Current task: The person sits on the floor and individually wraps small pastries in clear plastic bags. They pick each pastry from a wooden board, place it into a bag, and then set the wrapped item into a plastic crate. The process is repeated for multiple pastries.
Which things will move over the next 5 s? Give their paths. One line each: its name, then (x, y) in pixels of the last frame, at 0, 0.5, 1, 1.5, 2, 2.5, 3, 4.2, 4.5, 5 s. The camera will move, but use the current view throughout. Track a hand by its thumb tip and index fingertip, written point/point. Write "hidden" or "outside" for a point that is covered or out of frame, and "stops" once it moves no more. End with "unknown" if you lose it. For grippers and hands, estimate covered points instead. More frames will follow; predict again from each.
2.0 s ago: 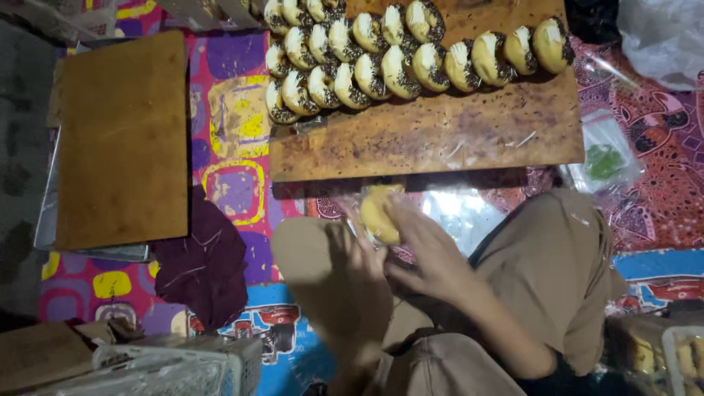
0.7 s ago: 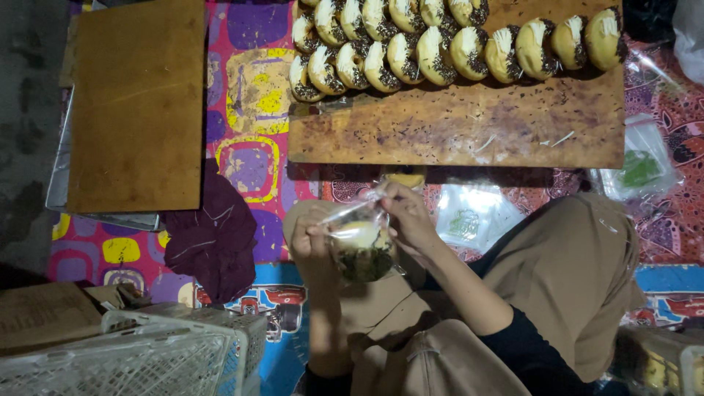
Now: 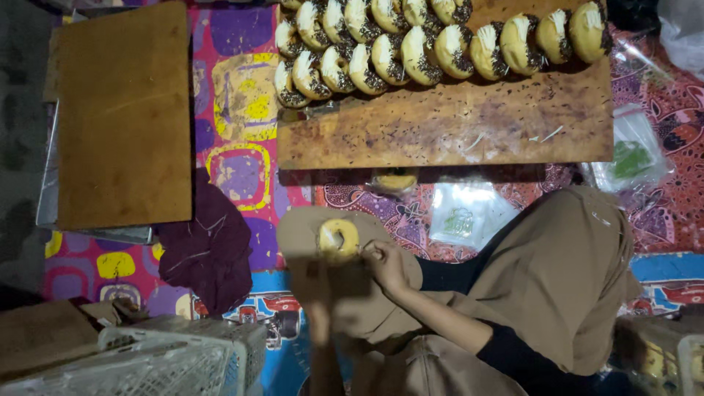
sprinkled donut in clear bag: (339, 242) (397, 176) (397, 206) (353, 312) (430, 308) outside outside hidden hidden hidden
stack of bagged donuts: (394, 181) (399, 171) (399, 189) (337, 279) (439, 281) outside outside outside outside outside
left hand: (322, 254)/(314, 255) (383, 161)/(371, 158) (394, 195)/(390, 180) (354, 308)/(328, 261) (428, 303)/(438, 300) outside (565, 243)/(578, 211) (483, 226)/(486, 206) (478, 225)/(478, 206) (443, 232)/(444, 216)
right hand: (359, 247)/(361, 256) (410, 164)/(432, 155) (395, 206)/(404, 185) (360, 322)/(339, 249) (528, 296)/(492, 234) outside outside outside outside outside

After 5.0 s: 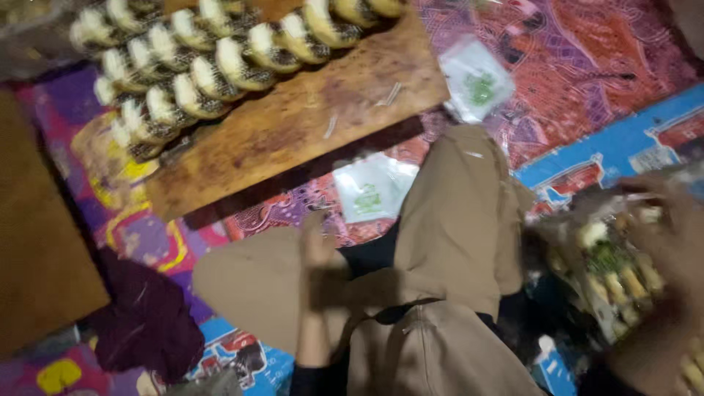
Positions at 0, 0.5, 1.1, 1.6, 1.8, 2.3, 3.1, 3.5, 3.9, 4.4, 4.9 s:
donut with chocolate sprinkles and cream: (383, 4) (383, 4) (383, 4) (393, 5) (401, 12) (366, 67) (338, 84) (308, 231) (260, 211) (331, 271) (320, 323)
clear plastic bag with green logo: hidden (365, 202) (338, 173) (263, 217) (261, 212) (251, 235) (248, 242) (261, 202) (250, 217) (327, 277) (314, 329)
left hand: (331, 223)/(326, 208) (363, 228)/(355, 214) (301, 155)/(306, 139) (237, 199)/(239, 191) (238, 204)/(243, 197) (229, 226)/(235, 219) (222, 237)/(228, 229) (230, 200)/(251, 176) (251, 218)/(251, 191) (298, 274)/(296, 267) (319, 295)/(295, 290)
right hand: (617, 217)/(621, 182) (359, 188)/(359, 182) (342, 211)/(346, 183) (393, 39)/(420, 1) (411, 64)/(423, 41) (387, 72)/(361, 51) (333, 113)/(383, 46) (308, 255)/(351, 163) (277, 242)/(274, 190) (327, 242)/(305, 212) (328, 270)/(317, 260)

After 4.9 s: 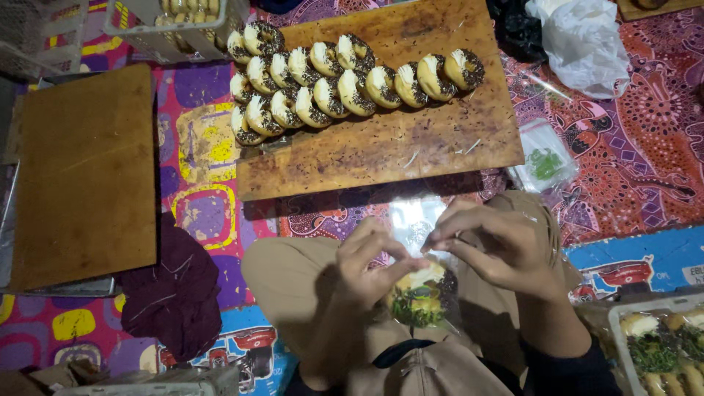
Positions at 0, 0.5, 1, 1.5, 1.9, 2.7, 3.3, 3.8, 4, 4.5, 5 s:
donut with chocolate sprinkles and cream: (419, 293) (407, 256) (383, 266) (372, 249) (369, 273) (378, 263) (376, 209) (429, 137) stops
clear plastic bag with green logo: (419, 293) (407, 261) (387, 269) (372, 250) (370, 274) (378, 263) (333, 245) (181, 222) stops
clear plastic bag with green logo: hidden hidden hidden hidden hidden hidden hidden hidden (417, 232) (433, 230) (459, 226)
left hand: (428, 267)/(408, 257) (387, 298)/(389, 287) (360, 265)/(359, 261) (377, 266)/(360, 258) (364, 250)/(358, 245) (377, 250)/(372, 246) (316, 255)/(319, 254) (203, 232)/(202, 235) (227, 247)/(213, 243) (438, 223)/(441, 224) (447, 237)/(432, 207)
right hand: (445, 246)/(443, 232) (421, 290)/(403, 273) (540, 187)/(542, 177) (391, 260)/(381, 253) (385, 255)/(374, 251) (390, 254)/(384, 253) (396, 192)/(382, 193) (440, 194)/(435, 182) (420, 228)/(417, 207) (444, 246)/(440, 241) (450, 251)/(441, 227)

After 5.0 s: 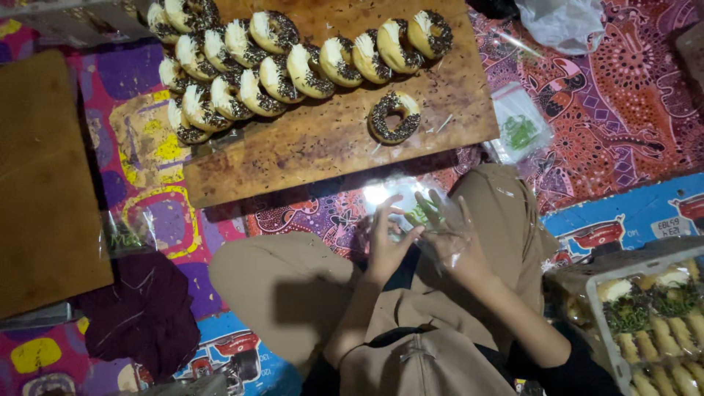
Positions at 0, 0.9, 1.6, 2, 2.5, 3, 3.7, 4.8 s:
donut with chocolate sprinkles and cream: (394, 118) (394, 118) (380, 151) (320, 204) (391, 286) (379, 266) (292, 237) (324, 202)
clear plastic bag with green logo: (431, 218) (458, 209) (285, 183) (314, 205) (390, 283) (379, 271) (293, 238) (324, 203)
left hand: (419, 230)/(401, 199) (404, 216)/(384, 203) (245, 180)/(279, 163) (293, 211)/(292, 181) (382, 243)/(382, 236) (361, 338)/(360, 333) (256, 229)/(252, 232) (437, 230)/(441, 221)
right hand: (424, 244)/(413, 221) (439, 235)/(433, 200) (383, 180)/(389, 104) (334, 234)/(349, 173) (405, 267)/(378, 219) (411, 313)/(400, 300) (310, 207)/(316, 214) (430, 238)/(422, 211)

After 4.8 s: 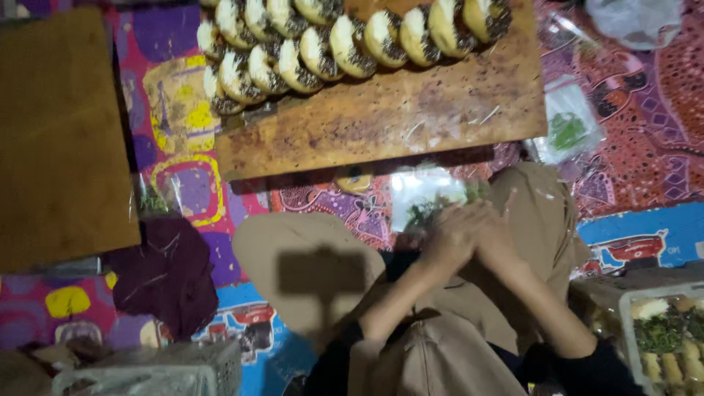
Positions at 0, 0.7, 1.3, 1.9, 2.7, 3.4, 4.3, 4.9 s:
donut with chocolate sprinkles and cream: (486, 17) (494, 11) (480, 123) (358, 218) (435, 294) (380, 306) (352, 181) (352, 181)
clear plastic bag with green logo: (468, 204) (345, 191) (348, 179) (348, 212) (434, 295) (380, 306) (352, 182) (352, 182)
clear plastic bag with green logo: hidden hidden hidden hidden hidden hidden (416, 202) (472, 179)
left hand: (471, 220)/(475, 211) (313, 176)/(310, 167) (309, 167)/(319, 156) (335, 199)/(344, 156) (406, 249)/(401, 244) (361, 287)/(362, 279) (333, 188)/(328, 192) (479, 233)/(488, 216)
right hand: (462, 227)/(457, 199) (472, 16)/outside (455, 141)/(496, 116) (373, 241)/(383, 192) (468, 239)/(446, 220) (520, 193)/(520, 158) (423, 192)/(423, 185) (451, 205)/(463, 176)

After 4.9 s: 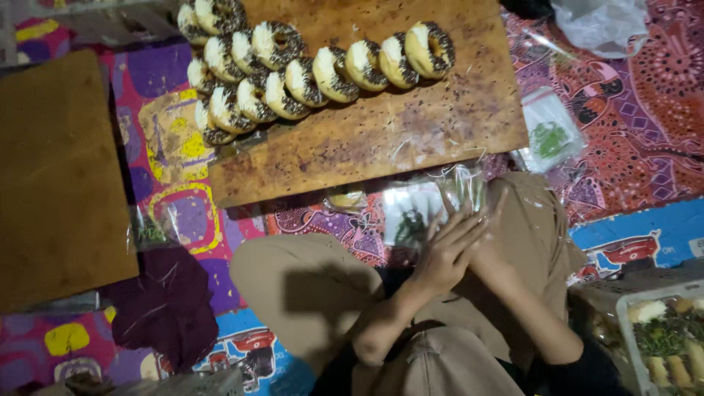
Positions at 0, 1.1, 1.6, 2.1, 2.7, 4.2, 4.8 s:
donut with chocolate sprinkles and cream: (429, 49) (450, 110) (369, 235) (339, 261) (347, 239) (340, 249) (347, 196)
clear plastic bag with green logo: (462, 192) (338, 200) (353, 227) (326, 251) (345, 236) (339, 247) (347, 197)
left hand: (473, 245)/(481, 228) (307, 193)/(325, 181) (323, 222)/(339, 187) (354, 298)/(348, 200) (354, 236)/(366, 204) (306, 231)/(303, 233) (329, 199)/(326, 205)
right hand: (442, 219)/(452, 190) (435, 141)/(473, 103) (387, 267)/(400, 221) (366, 278)/(376, 230) (393, 262)/(381, 249) (366, 216)/(372, 224) (421, 201)/(420, 186)

